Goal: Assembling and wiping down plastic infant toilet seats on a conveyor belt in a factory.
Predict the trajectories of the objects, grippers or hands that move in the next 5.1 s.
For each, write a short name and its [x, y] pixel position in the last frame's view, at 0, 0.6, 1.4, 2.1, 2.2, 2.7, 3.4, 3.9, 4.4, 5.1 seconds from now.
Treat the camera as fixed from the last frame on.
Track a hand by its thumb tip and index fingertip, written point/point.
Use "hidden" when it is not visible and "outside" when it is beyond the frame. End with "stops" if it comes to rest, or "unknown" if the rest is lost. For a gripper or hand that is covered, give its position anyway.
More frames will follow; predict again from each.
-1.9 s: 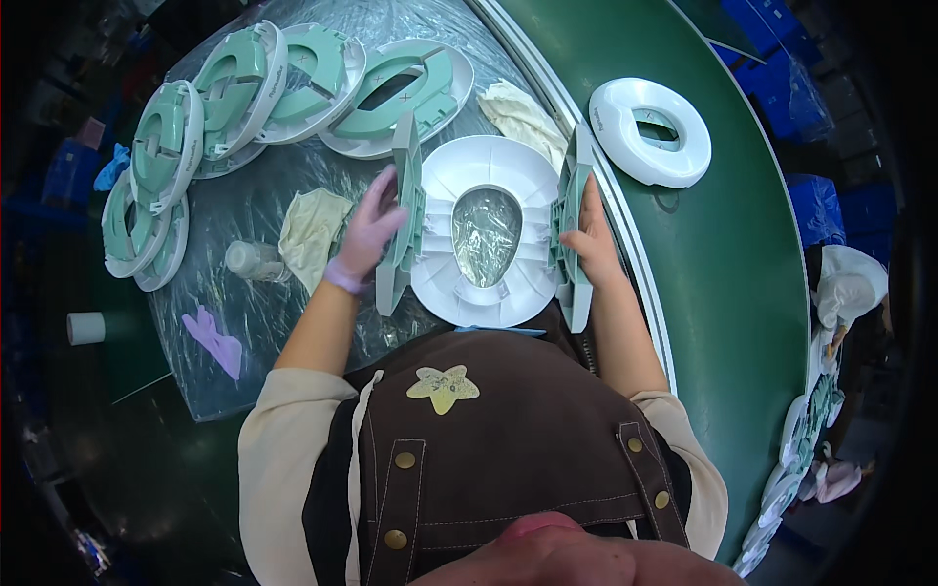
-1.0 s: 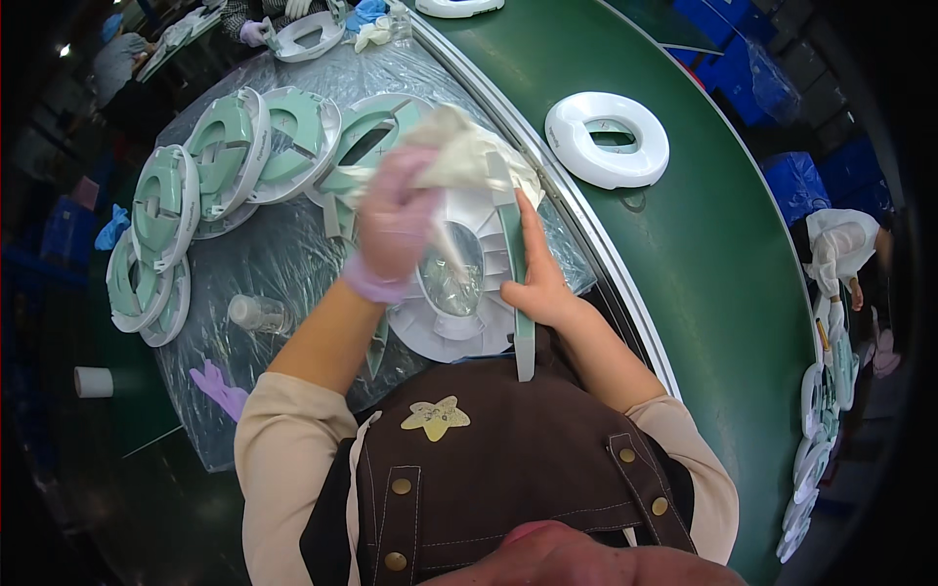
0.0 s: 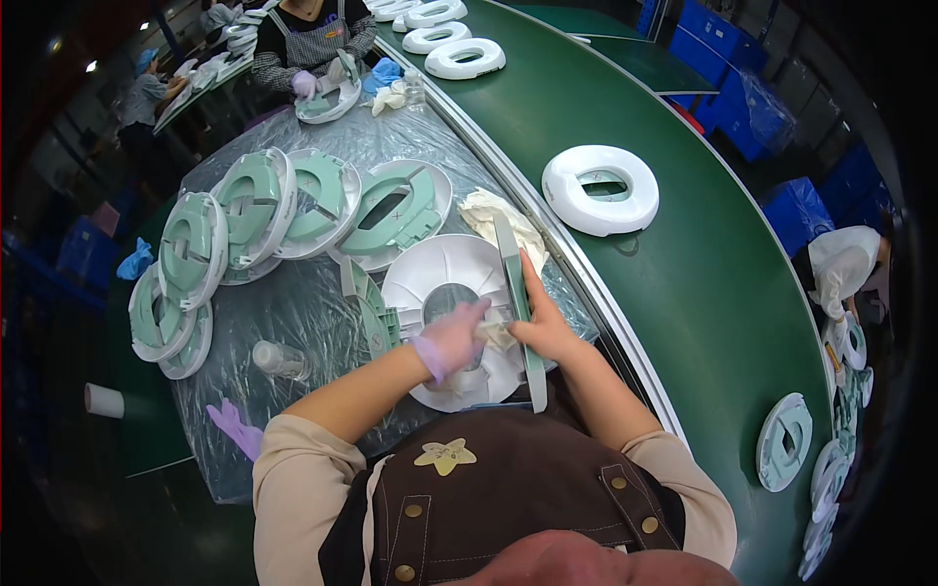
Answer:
cream wiping cloth: [495, 334] [493, 343] [492, 342] [491, 346] [484, 348] [489, 352] [397, 355] [425, 381] [536, 352] [338, 321]
left hand: [474, 333]/[483, 301] [458, 342]/[489, 317] [452, 349]/[485, 318] [458, 359]/[480, 321] [455, 361]/[479, 324] [443, 361]/[467, 332] [380, 362]/[402, 333] [405, 383]/[410, 368] [503, 363]/[514, 336] [324, 338]/[319, 310]
right hand: [514, 326]/[521, 251] [610, 564]/[571, 585] [611, 568]/[596, 541] [600, 511]/[581, 472] [591, 507]/[570, 464] [649, 559]/[596, 577] [536, 358]/[521, 307] [525, 342]/[522, 279] [534, 310]/[520, 286] [529, 298]/[537, 266]

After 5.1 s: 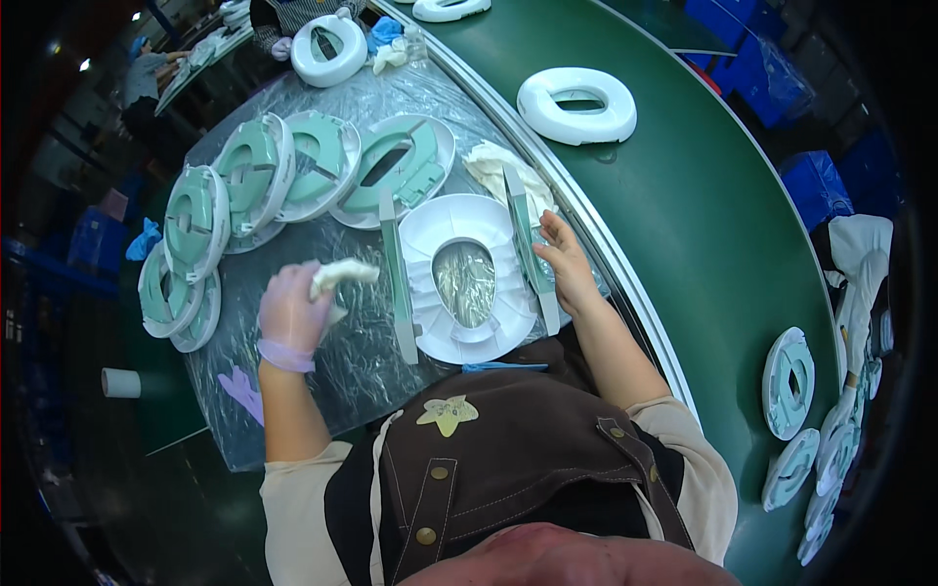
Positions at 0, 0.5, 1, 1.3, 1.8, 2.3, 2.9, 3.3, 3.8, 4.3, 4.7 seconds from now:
white and green infant toilet seat: [466, 278] [467, 279] [465, 279] [461, 277] [470, 272] [525, 273] [529, 281] [480, 269] [457, 291] [467, 276] [490, 281]
cream wiping cloth: [342, 278] [329, 321] stops
left hand: [327, 296]/[321, 268] [438, 253]/[404, 208] [458, 266]/[447, 226] [394, 303]/[388, 271] [430, 315]/[401, 261] [407, 252]/[452, 229] [422, 257]/[457, 242] [401, 245]/[423, 228] [515, 229]/[495, 193] [477, 227]/[485, 200] [476, 317]/[491, 233]
right hand: [535, 246]/[543, 213] [489, 244]/[506, 208] [477, 265]/[479, 224] [529, 282]/[543, 253] [591, 237]/[563, 234] [504, 234]/[496, 212] [512, 248]/[487, 255] [560, 236]/[551, 213] [535, 249]/[522, 226] [553, 233]/[539, 210] [560, 241]/[568, 183]

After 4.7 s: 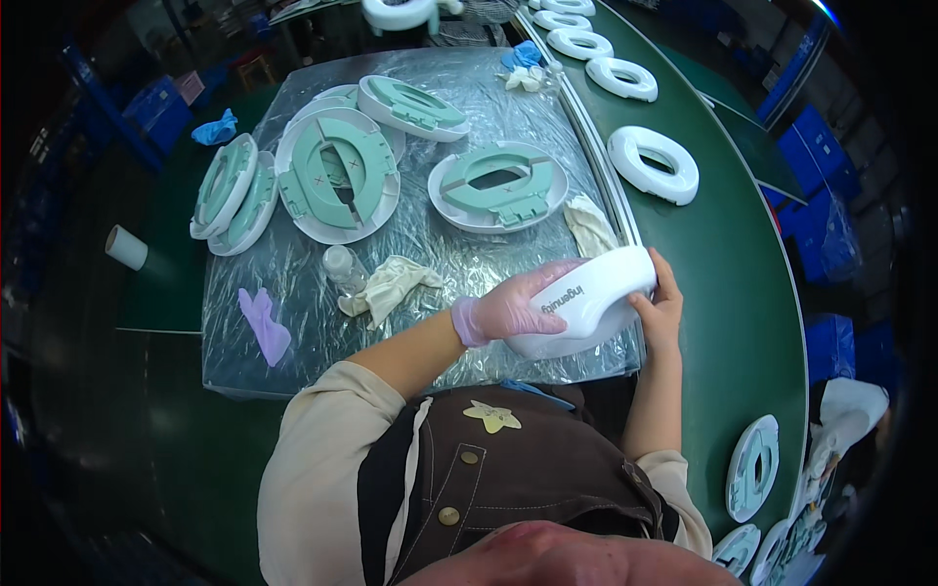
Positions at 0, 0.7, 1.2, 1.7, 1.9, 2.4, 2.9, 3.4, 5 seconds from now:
white and green infant toilet seat: [583, 302] [576, 279] [642, 281] [700, 242] stops
cream wiping cloth: [388, 287] [388, 287] [388, 287] [388, 287] [388, 287] [388, 287] [388, 287] [388, 287] [424, 275]
white and green infant toilet seat: [753, 467] [753, 467] [753, 467] [753, 467] [758, 447] [741, 341] [703, 239] [578, 299] [602, 292]
left hand: [562, 326]/[589, 265] [556, 315]/[533, 252] [540, 344]/[540, 276] [514, 344]/[533, 323] [511, 356]/[526, 343] [518, 359]/[529, 349] [517, 360]/[530, 350] [510, 297]/[508, 276] [415, 274]/[425, 262]
right hand: [627, 293]/[646, 250] [576, 344]/[540, 356] [627, 327]/[611, 310] [728, 389]/[721, 382] [740, 437]/[736, 429] [691, 390]/[692, 366] [661, 279]/[660, 268] [574, 376]/[573, 358] [616, 350]/[651, 284]

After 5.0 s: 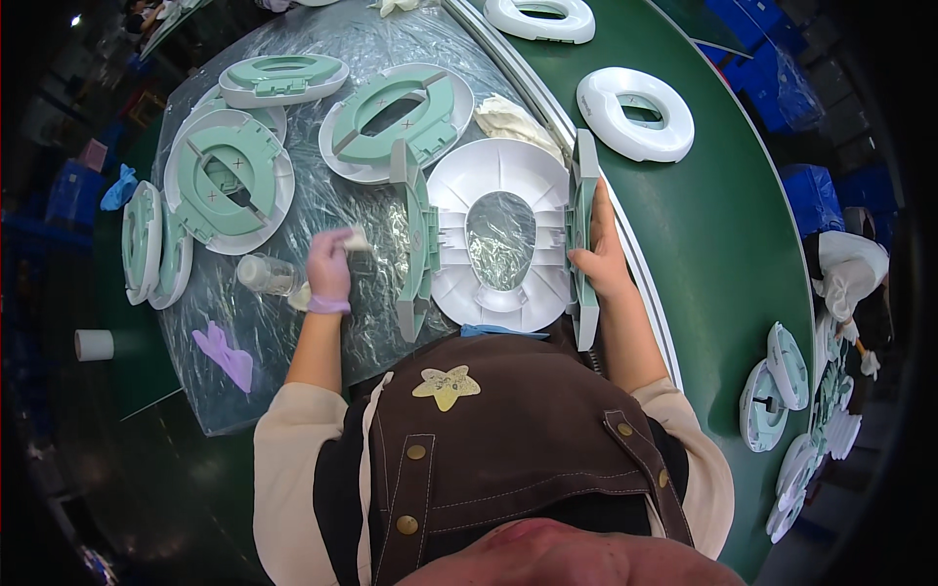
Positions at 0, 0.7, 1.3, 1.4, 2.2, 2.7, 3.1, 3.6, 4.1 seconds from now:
cream wiping cloth: [352, 242] [393, 170] [312, 209] [337, 245] [313, 278] stops
white and green infant toilet seat: [498, 234] [502, 247] [509, 253] [511, 250] [544, 269] [544, 304] [519, 277] [508, 272] [514, 280]
left hand: [343, 244]/[349, 228] [363, 149]/[376, 148] [282, 206]/[279, 192] [304, 223]/[298, 204] [431, 284]/[405, 275] [433, 229]/[427, 177] [472, 188]/[463, 170] [494, 189]/[473, 174] [433, 222]/[440, 188]
right hand: [578, 256]/[597, 172] [563, 259]/[568, 166] [573, 270]/[585, 176] [575, 270]/[590, 176] [604, 299]/[626, 263] [639, 249]/[635, 191] [529, 206]/[556, 185] [521, 211]/[546, 181] [589, 246]/[596, 224]

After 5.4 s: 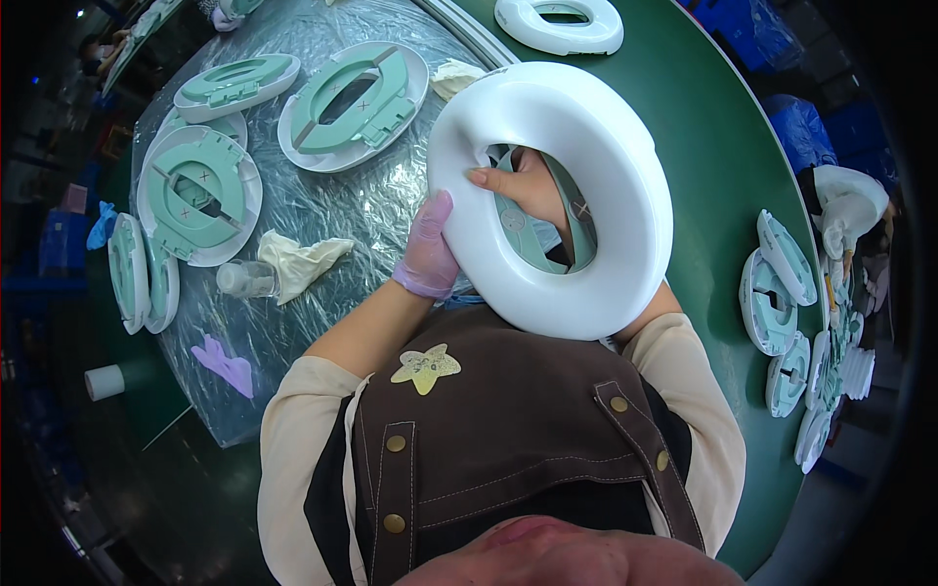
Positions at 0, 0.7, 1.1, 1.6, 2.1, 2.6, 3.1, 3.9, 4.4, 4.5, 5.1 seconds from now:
white and green infant toilet seat: [550, 201] [500, 191] [438, 205] [448, 186] [489, 197] [502, 163] [514, 145] [654, 96] stops
white and green infant toilet seat: [787, 256] [787, 256] [787, 256] [787, 256] [787, 256] [787, 256] [787, 256] [781, 254] [714, 154] [636, 131] [364, 99]
left hand: [438, 187]/[474, 173] [403, 162]/[433, 149] [503, 156]/[485, 131] [475, 185]/[474, 145] [368, 178]/[425, 164] [462, 228]/[441, 188] [500, 290]/[500, 233] [450, 273]/[452, 228] [463, 264]/[467, 228] [474, 247]/[474, 212] [304, 162]/[323, 155]
right hand: [472, 178]/[479, 140] [573, 159]/[549, 144] [528, 176]/[502, 149] [549, 195]/[533, 139] [551, 218]/[569, 168] [530, 229]/[520, 226] [561, 217]/[525, 209] [777, 244]/[768, 268] [701, 230]/[702, 222] [655, 220]/[651, 207] [677, 222]/[664, 205]

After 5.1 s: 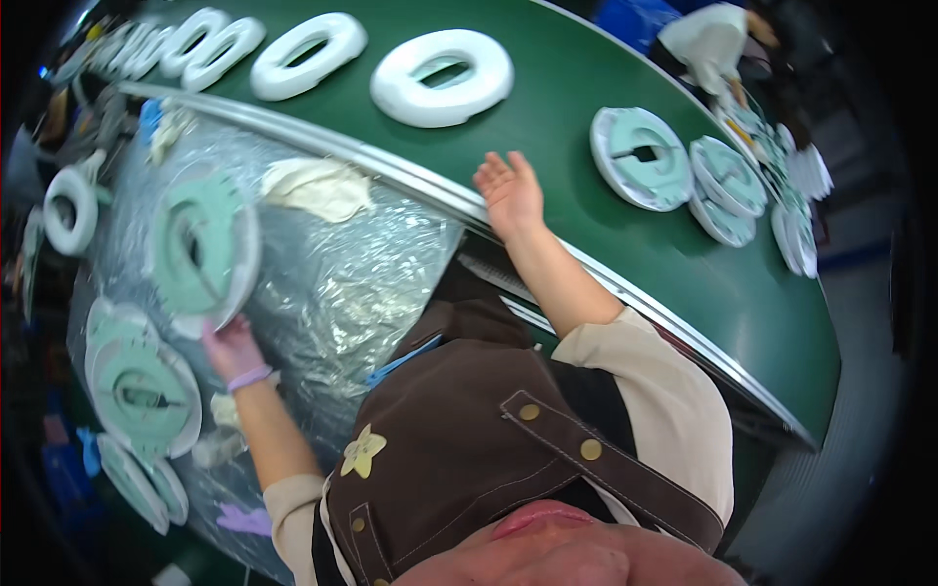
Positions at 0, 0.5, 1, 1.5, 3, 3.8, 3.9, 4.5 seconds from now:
cream wiping cloth: [226, 409] [226, 409] [226, 409] [226, 409] [209, 320] [378, 319] [461, 356] [192, 353]
white and green infant toilet seat: [204, 249] [182, 230] stops
white and green infant toilet seat: [640, 158] [631, 155] [324, 273] [311, 310] [282, 343] [288, 323] [293, 338] [318, 338]
left hand: [202, 320]/[213, 306] [194, 323]/[194, 310] [305, 299]/[300, 282] [332, 293]/[286, 258] [215, 330]/[203, 313] [356, 324]/[356, 295] [439, 347]/[446, 323] [203, 383]/[179, 359]
right hand: [518, 158]/[501, 153] [608, 183]/[594, 170] [424, 295]/[411, 310] [365, 273]/[356, 223] [401, 277]/[358, 185] [388, 271]/[349, 184] [384, 271]/[348, 187] [403, 254]/[373, 174]

